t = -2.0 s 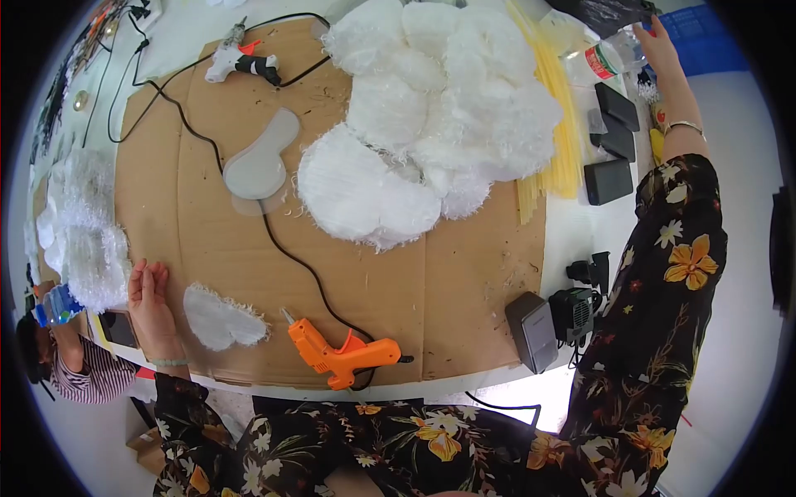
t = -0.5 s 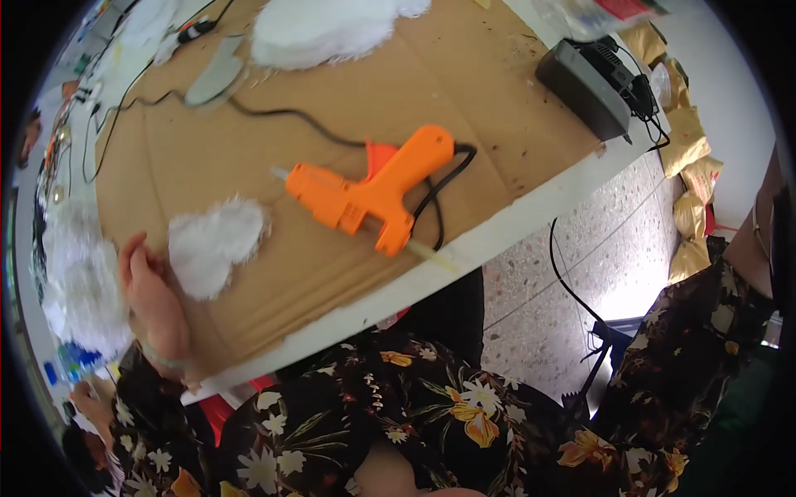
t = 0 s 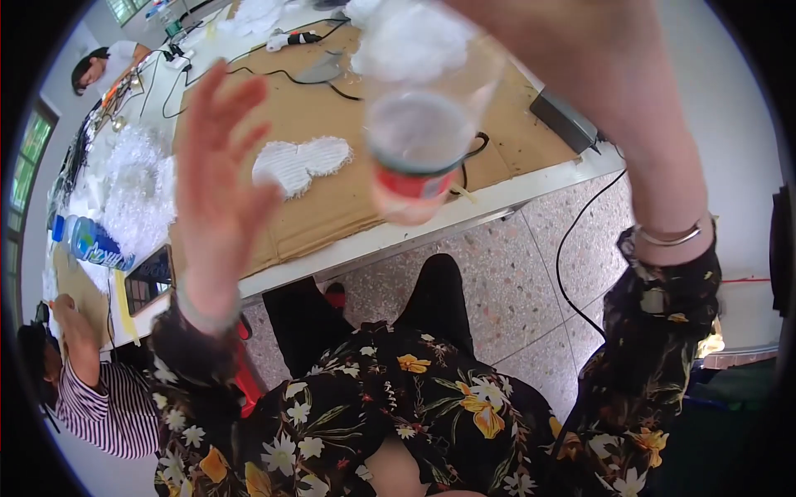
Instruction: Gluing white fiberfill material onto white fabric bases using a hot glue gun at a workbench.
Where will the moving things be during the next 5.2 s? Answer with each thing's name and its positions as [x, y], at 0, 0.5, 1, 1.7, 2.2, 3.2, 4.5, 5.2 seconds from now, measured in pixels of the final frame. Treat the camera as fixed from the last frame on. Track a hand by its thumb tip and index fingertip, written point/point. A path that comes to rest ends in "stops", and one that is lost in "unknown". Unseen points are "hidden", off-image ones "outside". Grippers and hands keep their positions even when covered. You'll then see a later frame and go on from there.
clear plastic bottle with red label: [423, 106] [350, 295] [401, 320] [419, 370] [368, 294] [410, 341] [553, 32] [567, 53]
red bottle cap: hidden [411, 278] [517, 291] [604, 260] [620, 235] [502, 361] hidden [593, 17]
left hand: [276, 164]/[213, 69] [386, 348]/[354, 239] [393, 389]/[416, 279] [406, 395]/[316, 459] [310, 411]/outside [403, 369]/[434, 280] [363, 73]/[349, 7] [238, 240]/[225, 207]
right hand: outside [379, 294]/[414, 253] [515, 323]/[484, 282] [582, 250]/[584, 160] [580, 236]/[592, 120] [511, 368]/[494, 376] outside [583, 12]/[594, 14]

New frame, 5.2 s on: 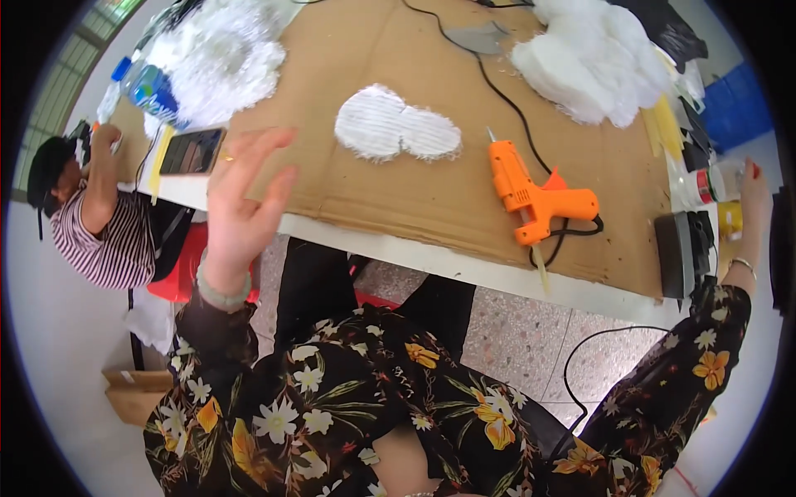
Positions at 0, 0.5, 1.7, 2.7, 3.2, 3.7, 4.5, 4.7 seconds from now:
transparent plastic cutout: hidden hidden hidden [487, 39] [483, 39] [481, 30] [499, 102] [448, 110]
left hand: [284, 171]/[285, 132] [351, 150]/[369, 134] [384, 34]/[402, 18] [476, 55]/[476, 30] [477, 34]/[475, 30] [471, 14]/[461, 15] [400, 75]/[433, 64] [371, 86]/[402, 77]
right hand: [748, 157]/[755, 166] [765, 186]/[770, 181] [509, 398]/[507, 395] [554, 382]/[526, 360] [566, 363]/[530, 347] [574, 351]/[538, 340] [607, 219]/[644, 153] [606, 113]/[563, 80]

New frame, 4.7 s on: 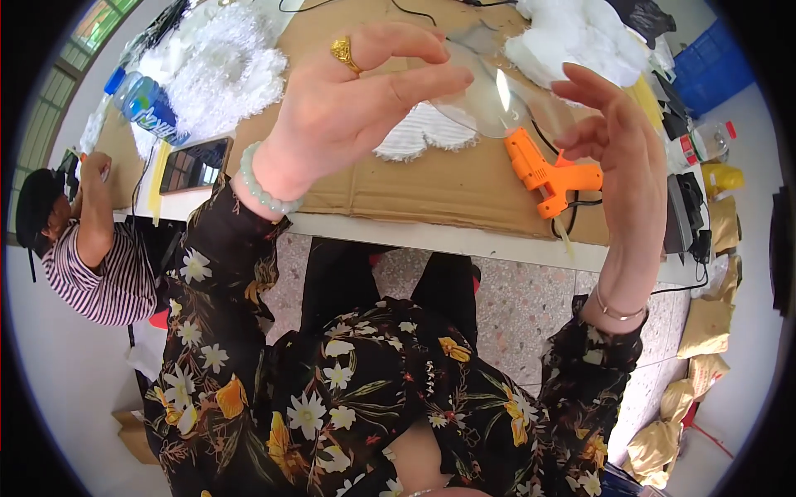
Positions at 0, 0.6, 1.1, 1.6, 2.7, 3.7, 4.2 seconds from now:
transparent plastic cutout: [491, 97] [418, 89] [414, 106] [423, 124] [426, 94] [364, 36] [375, 45]
left hand: [415, 77]/[453, 68] [359, 70]/[370, 41] [371, 87]/[385, 76] [380, 94]/[391, 87] [370, 71]/[378, 61] [307, 48]/[320, 40] [316, 50]/[326, 42]
right hand: [616, 95]/[572, 70] [481, 93]/[476, 84] [500, 107]/[489, 90] [528, 145]/[495, 133] [471, 103]/[473, 108] [478, 115]/[472, 112] [505, 108]/[501, 99]

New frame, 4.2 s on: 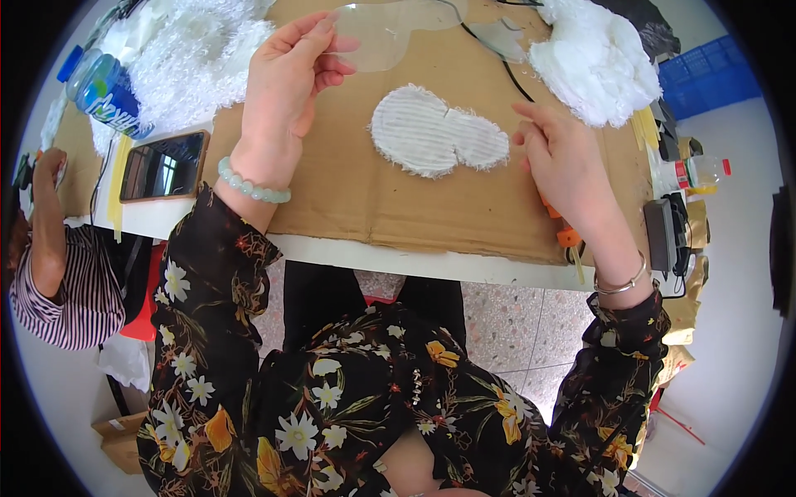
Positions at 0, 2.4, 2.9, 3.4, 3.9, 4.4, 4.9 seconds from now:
left hand: [316, 27]/[328, 18] [353, 28]/[362, 68] [418, 92]/[413, 59] [346, 247]/[363, 227] [465, 425]/[483, 406] [481, 437]/[490, 416] [490, 418]/[515, 415]
right hand: [529, 125]/[521, 111] [442, 8]/[437, 1] [467, 117]/[474, 113] [463, 290]/[457, 282] [433, 348]/[405, 339] [467, 436]/[463, 391] [472, 401]/[458, 353]

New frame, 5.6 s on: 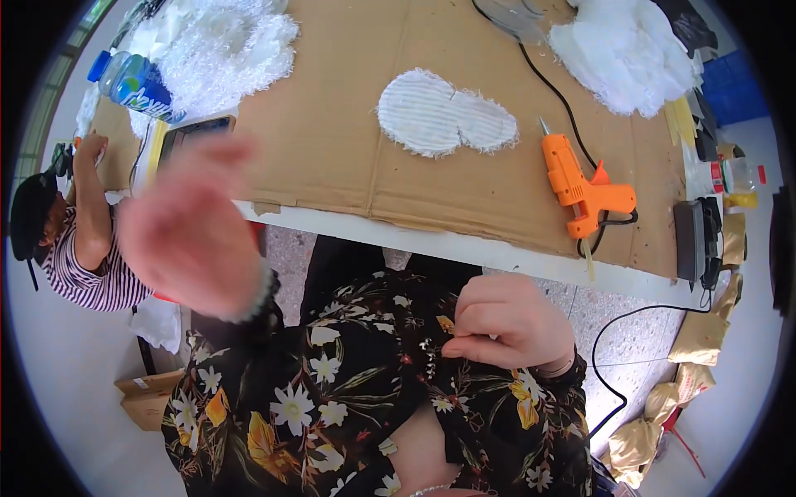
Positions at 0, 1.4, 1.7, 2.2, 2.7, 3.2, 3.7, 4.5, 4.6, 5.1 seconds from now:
left hand: [219, 269]/[196, 211] [430, 163]/[445, 128] [429, 161]/[445, 129] [383, 80]/[385, 63] [407, 70]/[398, 72] [414, 69]/[403, 69] [411, 66]/[401, 66] [399, 147]/[405, 127] [398, 148]/[406, 129] [393, 149]/[408, 133]
right hand: [451, 349]/[464, 336] [478, 197]/[492, 148] [480, 196]/[492, 148] [458, 192]/[467, 141] [464, 185]/[465, 136] [466, 186]/[464, 139] [467, 184]/[464, 142] [467, 182]/[466, 141] [468, 182]/[466, 140] [483, 187]/[481, 146]

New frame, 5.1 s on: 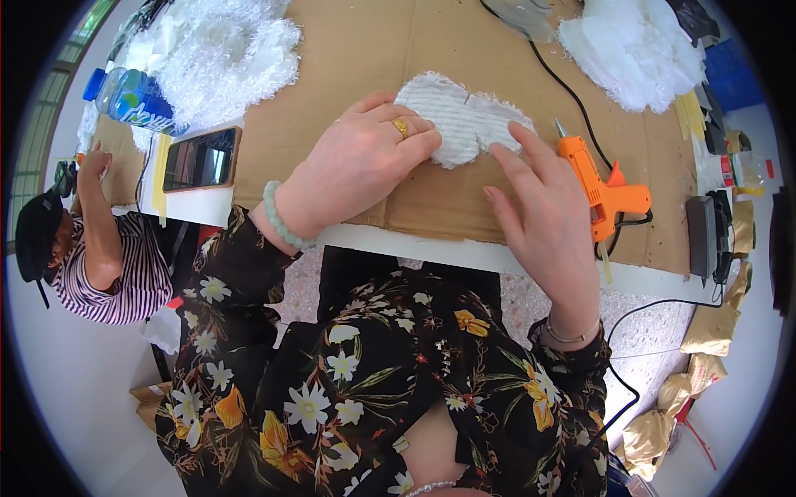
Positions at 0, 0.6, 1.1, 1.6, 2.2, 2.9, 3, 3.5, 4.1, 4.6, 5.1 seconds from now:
orange hot glue gun: [601, 195] [601, 195] [592, 186] [712, 181] [544, 105] [521, 101] [523, 101] [540, 108] [564, 115] [543, 109] [565, 130]
left hand: [415, 155]/[431, 139] [439, 165]/[437, 137] [452, 148]/[443, 127] [447, 178]/[438, 148] [450, 200]/[428, 169] [443, 216]/[440, 173] [445, 214]/[438, 174] [453, 204]/[425, 178] [447, 213]/[443, 169] [454, 201]/[431, 173] [454, 200]/[428, 173]
right hand: [506, 194]/[505, 152] [632, 232]/[619, 177] [632, 210]/[608, 166] [699, 254]/[679, 171] [575, 154]/[544, 130] [548, 142]/[542, 140] [548, 141]/[545, 142] [565, 146]/[565, 153] [588, 158]/[589, 163] [570, 155]/[572, 154] [591, 179]/[587, 167]

